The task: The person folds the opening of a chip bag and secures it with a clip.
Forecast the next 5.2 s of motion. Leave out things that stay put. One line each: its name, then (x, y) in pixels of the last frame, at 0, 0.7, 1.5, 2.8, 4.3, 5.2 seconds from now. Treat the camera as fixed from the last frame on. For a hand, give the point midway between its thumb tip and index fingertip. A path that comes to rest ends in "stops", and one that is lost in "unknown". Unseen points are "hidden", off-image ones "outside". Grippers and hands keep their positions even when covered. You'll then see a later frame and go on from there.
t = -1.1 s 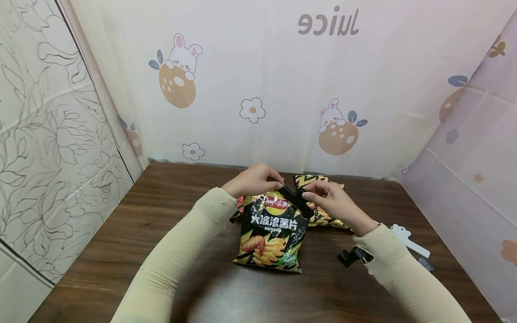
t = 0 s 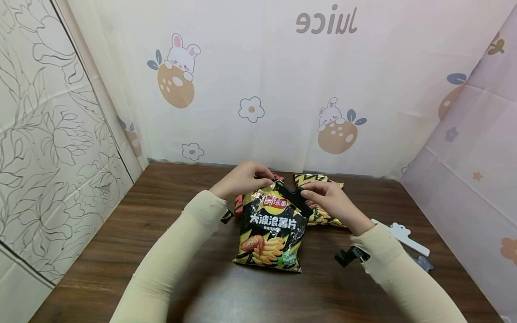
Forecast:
yellow and black chip bag: (271, 228) (270, 225) (270, 225) (270, 224) (269, 224) (252, 221)
black bag clip: (295, 197) (295, 197) (294, 197) (293, 198) (292, 197) (273, 192)
left hand: (281, 182) (262, 179) (257, 203) (256, 214) (257, 214) (241, 213)
right hand: (310, 191) (309, 191) (309, 190) (312, 189) (299, 224) (280, 222)

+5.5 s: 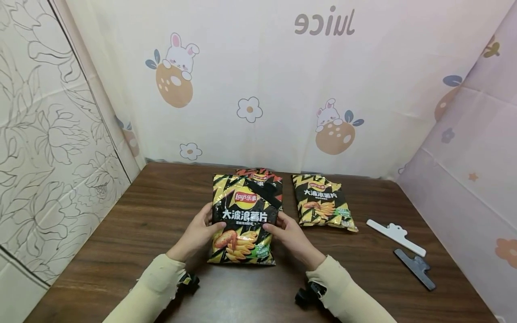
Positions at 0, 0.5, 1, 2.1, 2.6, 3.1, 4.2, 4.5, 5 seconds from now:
yellow and black chip bag: (243, 221) (232, 218) (223, 217) (204, 209) (198, 205) (194, 200) (194, 190) stops
black bag clip: (265, 192) (252, 188) (243, 186) (223, 180) (218, 177) (214, 173) (212, 165) stops
left hand: (232, 213) (220, 211) (210, 210) (190, 201) (184, 198) (179, 193) (178, 183) (179, 181) (181, 185)
right hand: (271, 220) (260, 218) (249, 216) (231, 207) (226, 205) (221, 201) (221, 191) (223, 188) (226, 186)

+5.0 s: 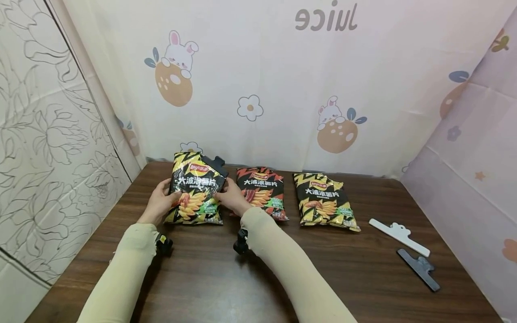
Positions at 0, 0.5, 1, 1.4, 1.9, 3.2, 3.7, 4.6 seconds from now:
black bag clip: (216, 164) (216, 166) (215, 170) (215, 172) stops
left hand: (181, 185) (183, 187) (184, 187) (183, 187) (183, 187) (219, 178) (238, 183) (248, 188)
right hand: (227, 186) (222, 189) (225, 191) (224, 192) (224, 193) (269, 180) (294, 181) (291, 191)

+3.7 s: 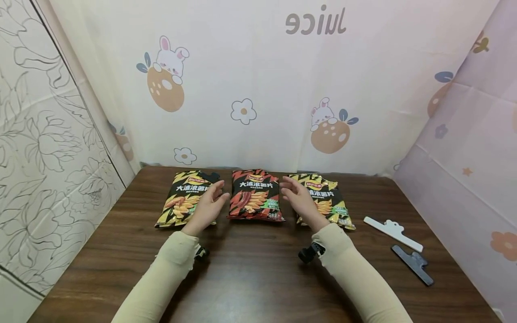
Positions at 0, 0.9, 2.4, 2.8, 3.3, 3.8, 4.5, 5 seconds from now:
red and black chip bag: (255, 195) (255, 194) (256, 195) (256, 196) (256, 198) (256, 200) (256, 204) (257, 208)
left hand: (234, 187) (244, 191) (243, 190) (242, 190) (243, 190) (243, 193) (242, 197) (243, 200)
right hand: (290, 182) (287, 192) (286, 192) (286, 192) (286, 192) (287, 194) (288, 197) (289, 201)

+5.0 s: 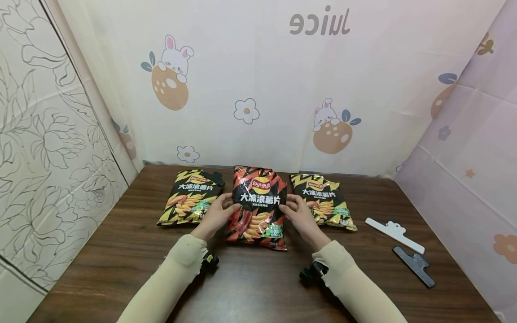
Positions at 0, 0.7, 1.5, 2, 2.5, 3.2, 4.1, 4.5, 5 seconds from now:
red and black chip bag: (258, 207) (260, 216) (261, 224) stops
left hand: (245, 200) (246, 206) (253, 213) (253, 215) (251, 217) (250, 218) (241, 193) (243, 174) (261, 164)
right hand: (291, 201) (293, 208) (298, 217) (297, 217) (299, 204) (296, 208) stops

